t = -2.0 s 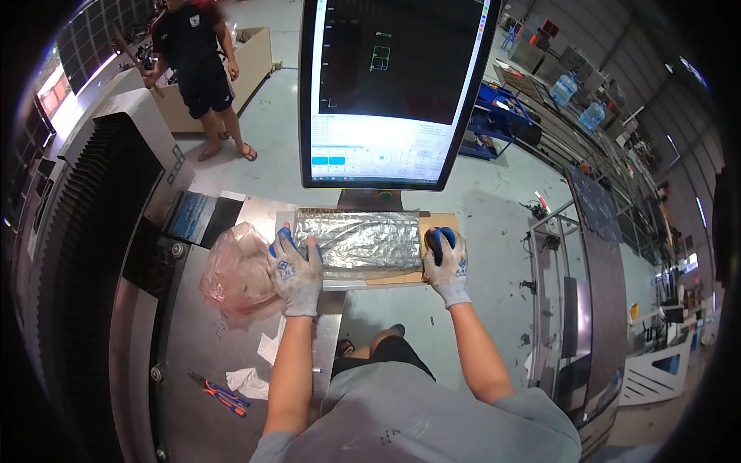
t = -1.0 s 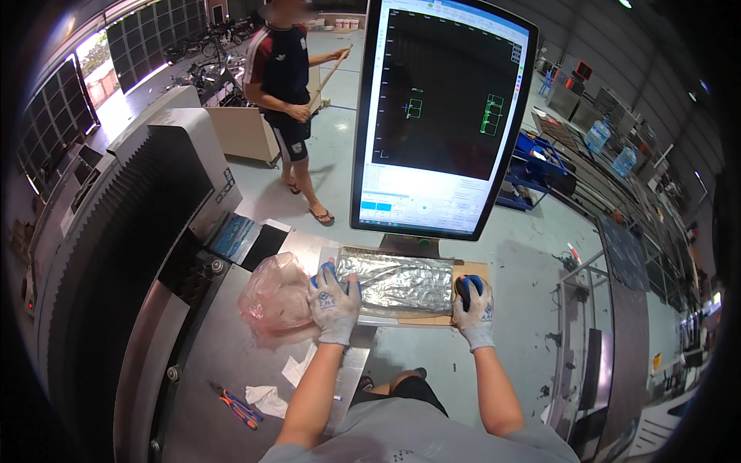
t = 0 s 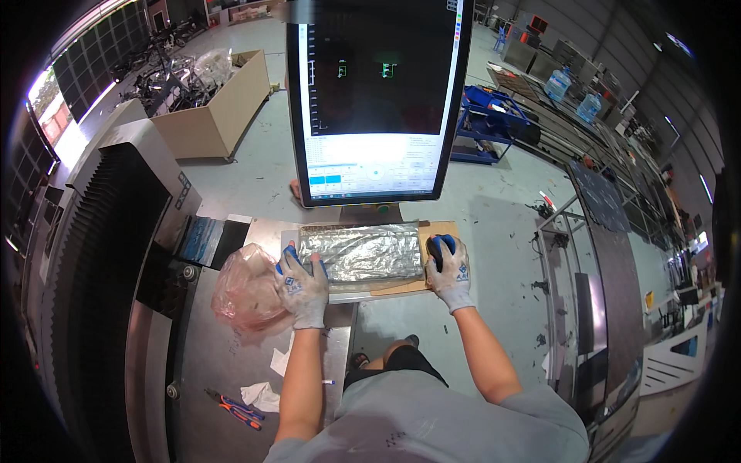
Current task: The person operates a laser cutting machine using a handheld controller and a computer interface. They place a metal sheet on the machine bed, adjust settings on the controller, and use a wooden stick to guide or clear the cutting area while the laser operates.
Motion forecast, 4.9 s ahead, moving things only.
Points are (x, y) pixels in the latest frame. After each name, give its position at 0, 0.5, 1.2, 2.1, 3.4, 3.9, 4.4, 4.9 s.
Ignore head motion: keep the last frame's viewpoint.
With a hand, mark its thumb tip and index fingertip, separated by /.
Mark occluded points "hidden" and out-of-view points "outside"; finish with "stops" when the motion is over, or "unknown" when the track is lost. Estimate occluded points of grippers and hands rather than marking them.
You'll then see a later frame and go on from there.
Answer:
left hand: (314, 256)/(288, 245) (311, 256)/(287, 246) (307, 255)/(284, 246) (313, 255)/(287, 245) (295, 248)/(271, 235) (307, 255)/(283, 247) stops
right hand: (431, 260)/(436, 240) (430, 260)/(434, 238) (425, 258)/(431, 240) (429, 258)/(434, 236) (414, 252)/(419, 232) (424, 259)/(429, 238) stops

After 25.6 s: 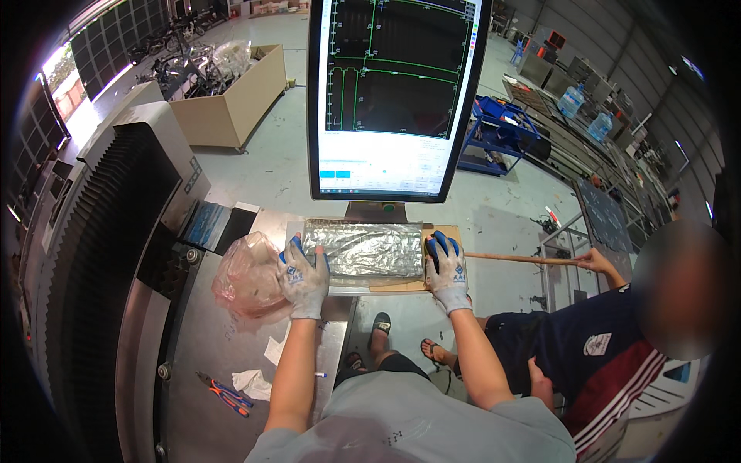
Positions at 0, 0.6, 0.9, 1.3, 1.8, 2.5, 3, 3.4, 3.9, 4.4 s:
left hand: (319, 248)/(296, 235) (320, 248)/(296, 235) (319, 248)/(296, 235) (319, 249)/(296, 236) (319, 248)/(295, 235) (320, 248)/(295, 236) (320, 248)/(296, 237) (319, 249)/(295, 235) (315, 246)/(291, 235) (349, 315)/(341, 305)

